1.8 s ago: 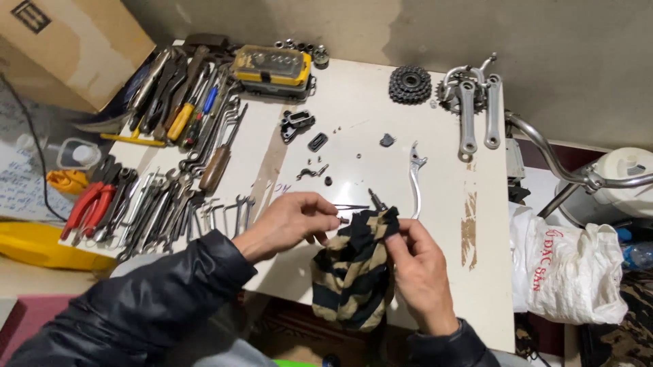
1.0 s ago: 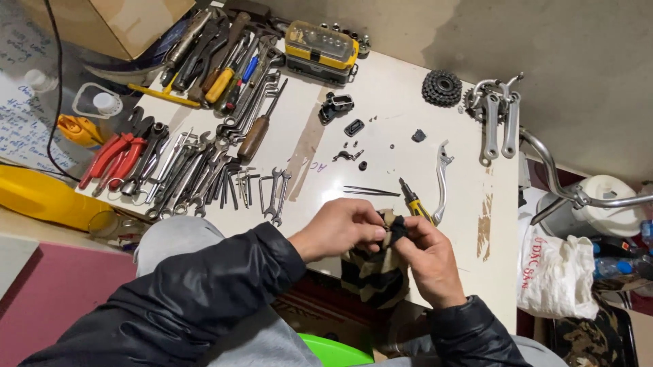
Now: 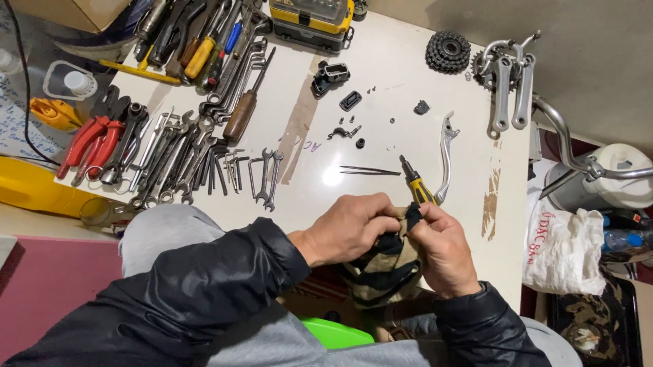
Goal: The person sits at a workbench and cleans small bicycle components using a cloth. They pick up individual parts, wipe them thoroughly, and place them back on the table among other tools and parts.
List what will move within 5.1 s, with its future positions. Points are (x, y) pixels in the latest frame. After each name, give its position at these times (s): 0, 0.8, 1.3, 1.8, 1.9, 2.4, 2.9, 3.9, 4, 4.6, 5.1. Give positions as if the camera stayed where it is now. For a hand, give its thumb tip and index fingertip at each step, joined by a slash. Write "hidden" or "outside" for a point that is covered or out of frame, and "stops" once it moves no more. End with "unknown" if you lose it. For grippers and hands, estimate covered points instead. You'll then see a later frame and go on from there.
black and tan striped cloth: (386, 265) (380, 260) (387, 266) (377, 260) (373, 260) (376, 253) (377, 250) (373, 252) (379, 249) (385, 235) (374, 245)
left hand: (397, 218)/(393, 217) (395, 219)/(390, 224) (400, 228)/(394, 226) (388, 215)/(378, 238) (389, 215)/(379, 235) (394, 205)/(385, 221) (393, 205)/(391, 208) (396, 204)/(381, 215) (395, 209)/(388, 214) (377, 178)/(388, 176) (392, 198)/(389, 194)
right hand: (409, 231)/(408, 223) (400, 237)/(401, 224) (405, 236)/(396, 217) (396, 232)/(395, 228) (399, 232)/(398, 224) (402, 223)/(403, 212) (407, 216)/(408, 200) (405, 223)/(410, 215) (408, 219)/(408, 208) (424, 202)/(421, 186) (395, 202)/(392, 197)

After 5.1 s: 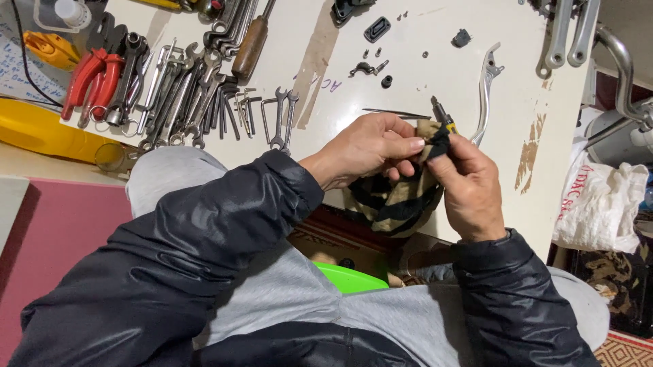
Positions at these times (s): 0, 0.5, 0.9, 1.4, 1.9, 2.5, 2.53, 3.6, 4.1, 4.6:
black and tan striped cloth: (400, 194) (404, 197) (401, 201) (403, 205) (399, 208) (396, 204) (396, 204) (400, 194) (406, 202) (393, 205)
left hand: (422, 142)/(417, 138) (416, 155)/(415, 150) (410, 159)/(408, 162) (413, 158)/(409, 164) (415, 157)/(412, 178) (409, 153)/(408, 174) (410, 153)/(408, 173) (407, 139)/(408, 163) (419, 154)/(406, 169) (410, 157)/(408, 176)
right hand: (427, 146)/(424, 140) (430, 153)/(431, 147) (427, 167)/(427, 160) (429, 168)/(429, 161) (429, 163)/(426, 155) (420, 166)/(419, 157) (422, 166)/(421, 156) (428, 154)/(427, 139) (433, 163)/(436, 158) (421, 167)/(421, 159)

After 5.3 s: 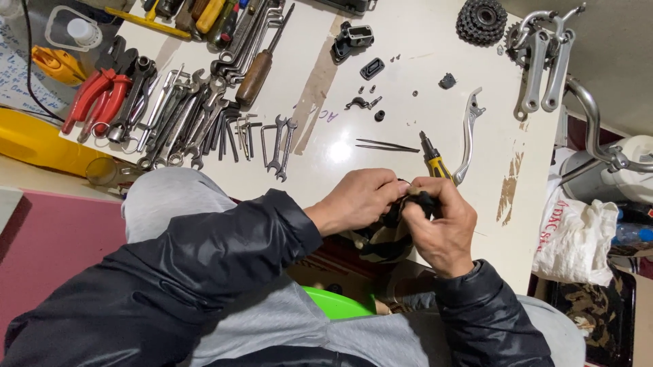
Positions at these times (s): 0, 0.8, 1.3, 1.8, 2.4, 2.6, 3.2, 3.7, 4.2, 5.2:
black and tan striped cloth: (386, 234) (384, 234) (390, 238) (383, 239) (391, 221) (387, 224) (385, 230) (396, 220) (396, 227) (393, 222)
left hand: (403, 183)/(394, 201) (404, 184)/(394, 206) (407, 186)/(396, 191) (399, 183)/(391, 198) (395, 177)/(397, 194) (398, 180)/(399, 196) (397, 187)/(398, 202) (396, 178)/(393, 194) (404, 194)/(401, 194) (399, 185)/(398, 186)
right hand: (411, 197)/(413, 195) (410, 196)/(412, 195) (416, 197)/(420, 189) (412, 198)/(414, 194) (444, 181)/(443, 164) (414, 189)/(416, 170) (415, 195)/(413, 183) (439, 177)/(439, 169) (412, 183)/(414, 176) (416, 185)/(420, 172)

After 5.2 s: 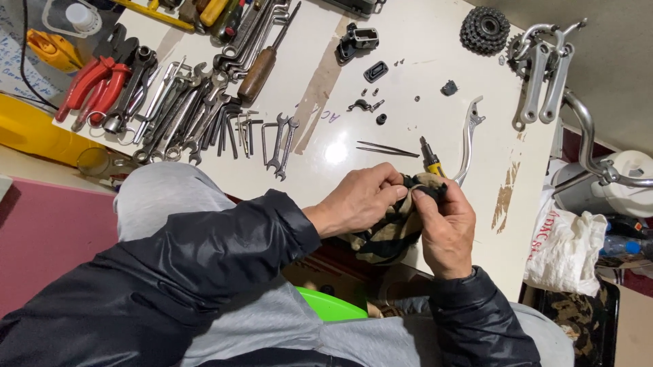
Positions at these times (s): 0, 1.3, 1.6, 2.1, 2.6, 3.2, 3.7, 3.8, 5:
black and tan striped cloth: (393, 225) (390, 227) (389, 228) (391, 223) (389, 232) (386, 226) (392, 232) (386, 231) (391, 242)
left hand: (401, 189)/(399, 190) (402, 184)/(395, 198) (402, 183)/(392, 198) (397, 176)/(395, 192) (401, 190)/(393, 205) (397, 181)/(393, 202) (404, 187)/(394, 200) (403, 191)/(397, 206) (406, 193)/(393, 202)
right hand: (418, 189)/(422, 177) (416, 198)/(419, 194) (416, 197)/(421, 184) (434, 185)/(438, 171) (416, 203)/(418, 196) (412, 195)/(413, 180) (420, 190)/(421, 194) (419, 196)/(422, 192) (421, 191)/(407, 208)

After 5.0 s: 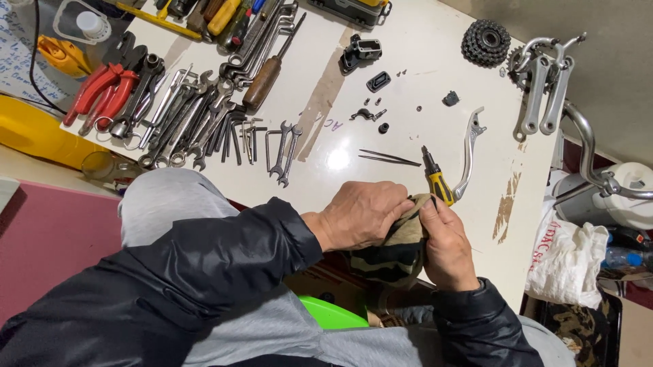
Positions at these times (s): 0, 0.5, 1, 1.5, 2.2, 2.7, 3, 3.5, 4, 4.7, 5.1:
black and tan striped cloth: (394, 249) (388, 244) (389, 244) (391, 248) (389, 246) (392, 246) (390, 240) (386, 239) (391, 232) (392, 239) (396, 243)
left hand: (409, 201)/(396, 209) (409, 204)/(399, 220) (409, 201)/(399, 220) (405, 203)/(393, 215) (406, 200)/(392, 215) (406, 202)/(393, 214) (411, 198)/(401, 218) (408, 196)/(405, 202) (408, 184)/(408, 188) (408, 197)/(406, 204) (411, 201)/(407, 201)
right hand: (424, 199)/(410, 216) (426, 204)/(416, 218) (431, 202)/(419, 217) (424, 198)/(415, 210) (427, 201)/(420, 206) (425, 198)/(416, 204) (424, 201)/(422, 200) (418, 202)/(424, 192) (430, 198)/(431, 186) (420, 209)/(422, 203) (425, 217)/(423, 207)

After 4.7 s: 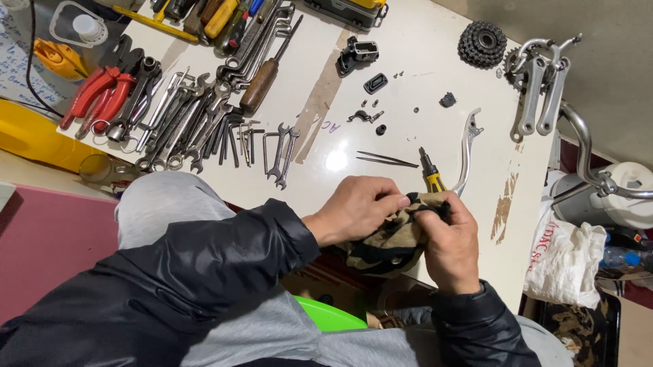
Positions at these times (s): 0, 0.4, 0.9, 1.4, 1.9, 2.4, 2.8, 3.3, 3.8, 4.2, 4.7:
black and tan striped cloth: (390, 240) (393, 244) (384, 233) (383, 236) (386, 231) (382, 237) (376, 246) (390, 247) (390, 250) (380, 248) (380, 248)
small metal piston with spring: hidden hidden (397, 194) (399, 198) (390, 197) (406, 204) (405, 205) (404, 207) hidden hidden hidden
left hand: (404, 198)/(403, 205) (407, 202)/(404, 202) (401, 177)/(398, 188) (404, 183)/(399, 199) (398, 177)/(397, 185) (409, 197)/(404, 195) (401, 199)/(396, 217) (405, 213)/(399, 211) (404, 206)/(387, 216) (401, 207)/(390, 229) (403, 206)/(395, 225)
right hand: (417, 210)/(419, 203) (422, 217)/(420, 208) (418, 206)/(421, 189) (410, 207)/(412, 190) (432, 192)/(435, 176) (425, 202)/(424, 189) (409, 217)/(412, 201) (418, 212)/(414, 209) (412, 212)/(409, 212) (411, 220)/(409, 211) (411, 218)/(413, 211)

